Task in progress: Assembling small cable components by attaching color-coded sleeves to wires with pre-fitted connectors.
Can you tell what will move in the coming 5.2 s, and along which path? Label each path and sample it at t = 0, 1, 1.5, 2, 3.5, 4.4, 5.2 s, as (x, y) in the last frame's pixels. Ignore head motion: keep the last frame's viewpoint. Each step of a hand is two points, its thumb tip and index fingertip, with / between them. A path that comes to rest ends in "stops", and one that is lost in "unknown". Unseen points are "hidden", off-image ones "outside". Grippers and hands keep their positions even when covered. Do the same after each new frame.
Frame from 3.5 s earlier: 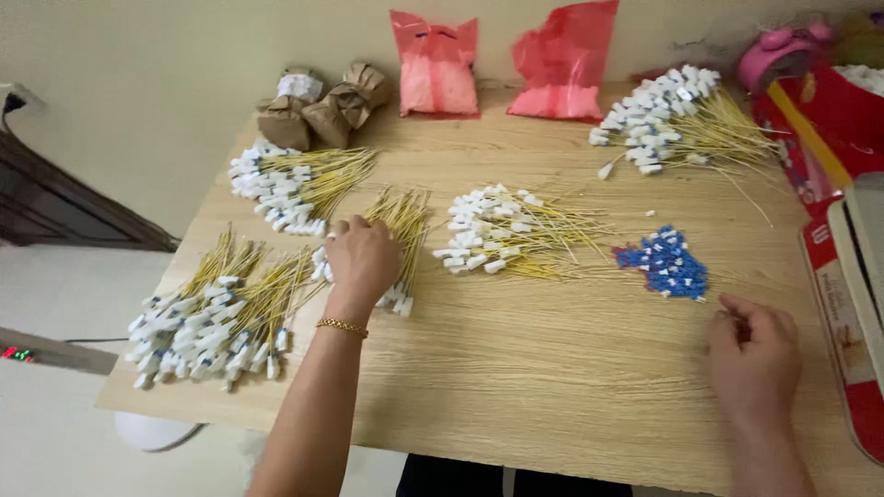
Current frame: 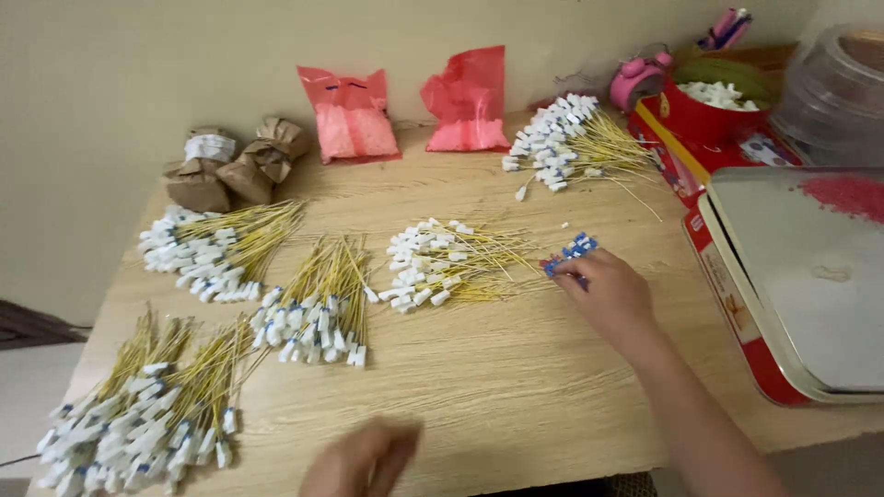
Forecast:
yellow and white wire with white connector: hidden hidden hidden hidden (445, 310) (455, 316) (453, 358)
small blue sleeve: hidden hidden hidden hidden (472, 297) (458, 308) (459, 355)
left hand: (420, 452)/(421, 433) (514, 255)/(519, 232) (382, 232)/(382, 206) (464, 222)/(463, 221) (430, 321)/(430, 296) (449, 325)/(447, 306) (448, 360)/(451, 344)
right hand: (561, 280)/(560, 276) (553, 263)/(547, 242) (545, 254)/(546, 247) (553, 256)/(553, 247) (463, 302)/(451, 289) (450, 313)/(441, 299) (556, 306)/(556, 290)

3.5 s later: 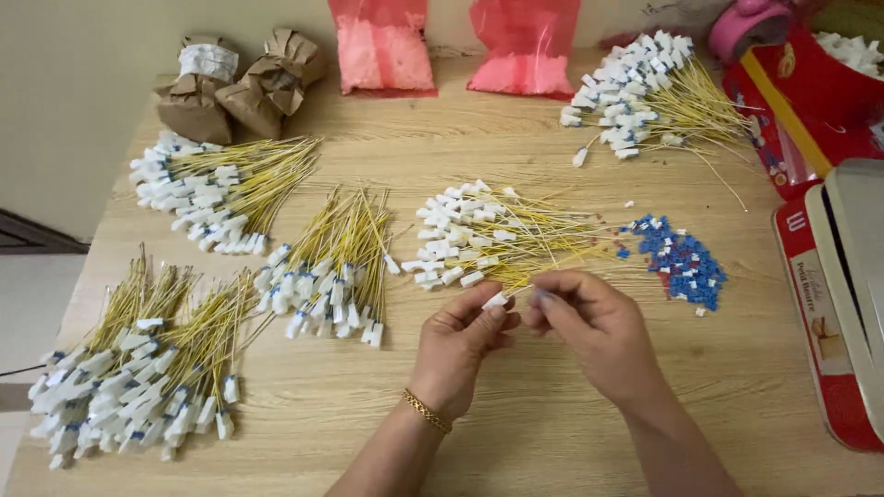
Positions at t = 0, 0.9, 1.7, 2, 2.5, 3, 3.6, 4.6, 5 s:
yellow and white wire with white connector: (499, 300) (515, 309) (507, 351) (493, 365) stops
yellow and white wire with white connector: hidden hidden hidden hidden hidden (486, 272) (506, 296) (522, 317) (521, 324)
small blue sleeve: (540, 293) (524, 303) (514, 350) (499, 363) stops
small blue sleeve: hidden hidden hidden hidden hidden hidden (533, 296) (532, 310) (528, 317)
left hand: (499, 317)/(497, 287) (524, 325)/(523, 304) (515, 362)/(518, 344) (484, 327)/(484, 306) (480, 278)/(474, 282) (490, 282)/(482, 279) (498, 306)/(513, 287) (526, 336)/(529, 316) (525, 337)/(530, 318)
right hand: (547, 304)/(534, 286) (532, 314)/(523, 298) (649, 319)/(651, 301) (738, 317)/(742, 313) (722, 311)/(729, 316) (660, 308)/(664, 284) (543, 302)/(531, 290) (537, 323)/(544, 318) (535, 329)/(540, 318)

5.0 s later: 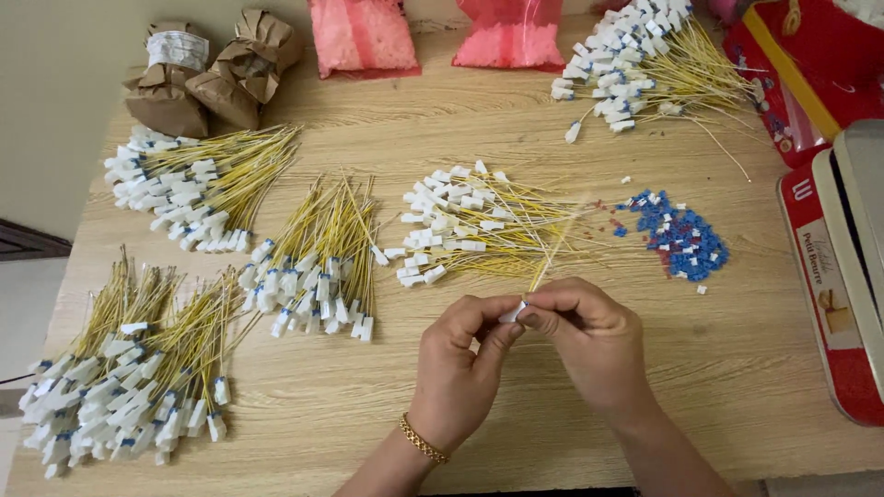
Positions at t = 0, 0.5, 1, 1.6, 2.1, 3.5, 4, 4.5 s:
yellow and white wire with white connector: (515, 312) (506, 300) (488, 318) (480, 334) stops
yellow and white wire with white connector: hidden hidden hidden hidden (434, 208) (504, 309) stops
small blue sleeve: (522, 305) (513, 296) (496, 318) (487, 332) (487, 332) hidden hidden hidden
left hand: (517, 327)/(521, 307) (506, 320)/(509, 299) (485, 328)/(484, 312) (427, 206)/(440, 197) (437, 220)/(440, 192) (510, 321)/(516, 298) stops
right hand: (527, 318)/(532, 306) (518, 315)/(510, 297) (543, 329)/(530, 313) (749, 307)/(754, 284) (723, 287)/(707, 278) (723, 279)/(721, 276) (637, 308)/(637, 300) (543, 312)/(536, 295)

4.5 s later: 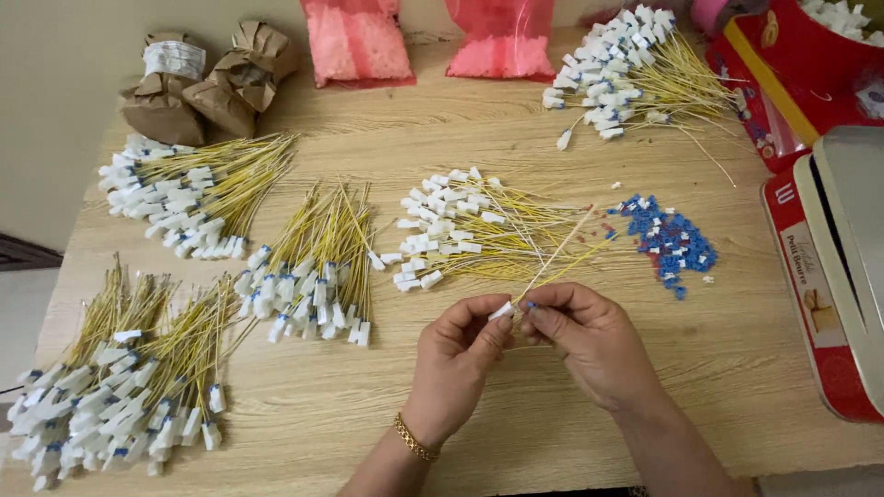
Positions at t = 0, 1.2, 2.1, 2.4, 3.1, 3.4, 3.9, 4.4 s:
yellow and white wire with white connector: (504, 311) (510, 315) (502, 311) (485, 322) (464, 339) stops
small blue sleeve: (530, 305) (518, 309) (506, 306) (493, 322) (488, 340) (488, 340) (488, 340) hidden
left hand: (507, 326)/(510, 307) (513, 331)/(516, 310) (507, 323)/(511, 302) (492, 329)/(491, 315) (483, 253)/(483, 252) (479, 252)/(481, 239) (495, 246)/(501, 243) (475, 284)/(477, 263)
right hand: (540, 318)/(533, 301) (523, 324)/(515, 306) (517, 337)/(507, 304) (593, 319)/(590, 288) (677, 312)/(691, 311) (676, 309)/(684, 310) (674, 304)/(681, 300) (627, 315)/(630, 305)

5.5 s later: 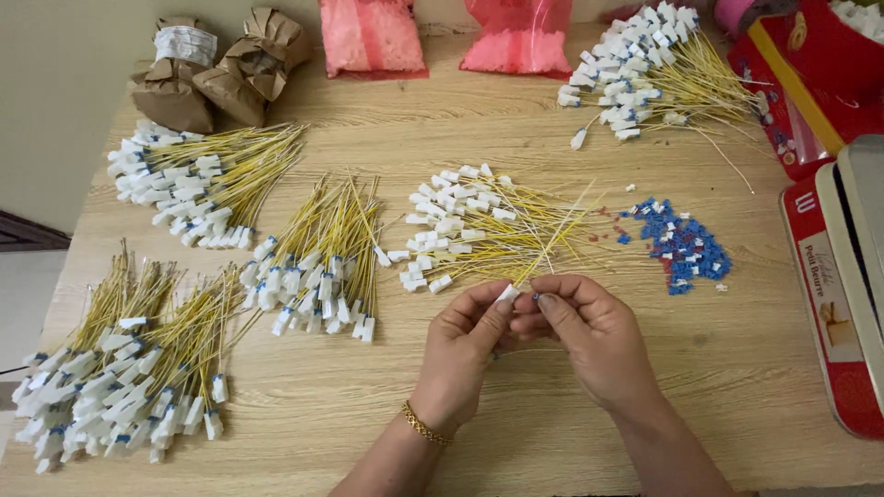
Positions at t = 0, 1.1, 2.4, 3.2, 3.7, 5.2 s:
yellow and white wire with white connector: (510, 294) (510, 300) (502, 308) (480, 340) stops
yellow and white wire with white connector: hidden hidden hidden (460, 285) (455, 288) (471, 229)
small blue sleeve: (536, 295) (541, 300) (509, 310) (501, 341) (501, 341) hidden
left hand: (505, 308)/(512, 290) (518, 315)/(517, 292) (501, 323)/(508, 306) (466, 319)/(471, 300) (456, 297)/(449, 285) (473, 243)/(474, 221)
right hand: (547, 302)/(532, 286) (551, 304)/(539, 298) (542, 322)/(525, 291) (698, 319)/(687, 311) (680, 316)/(685, 303) (515, 238)/(521, 243)

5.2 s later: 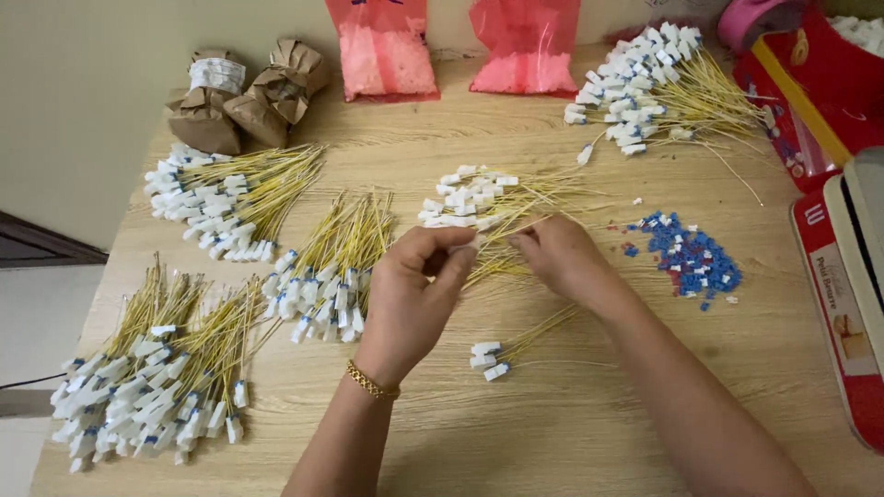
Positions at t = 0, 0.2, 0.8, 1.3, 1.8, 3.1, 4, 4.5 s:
yellow and white wire with white connector: (472, 243) (452, 252) (500, 312) (498, 318) (477, 366) (477, 366) hidden hidden
yellow and white wire with white connector: hidden hidden hidden hidden hidden (494, 289) (509, 328) (505, 329)
small blue sleeve: hidden hidden (510, 304) (505, 310) (494, 362) hidden hidden hidden
left hand: (474, 257)/(476, 235) (448, 262)/(448, 238) (507, 324)/(512, 305) (501, 331)/(506, 308) (456, 319)/(455, 299) (495, 303)/(494, 285) (515, 345)/(517, 324) (512, 347)/(513, 322)
right hand: (520, 252)/(526, 257) (536, 278)/(534, 275) (514, 311)/(509, 301) (511, 335)/(501, 319) (662, 339)/(662, 319) (599, 336)/(581, 313) (530, 329)/(523, 317) (523, 343)/(518, 327)

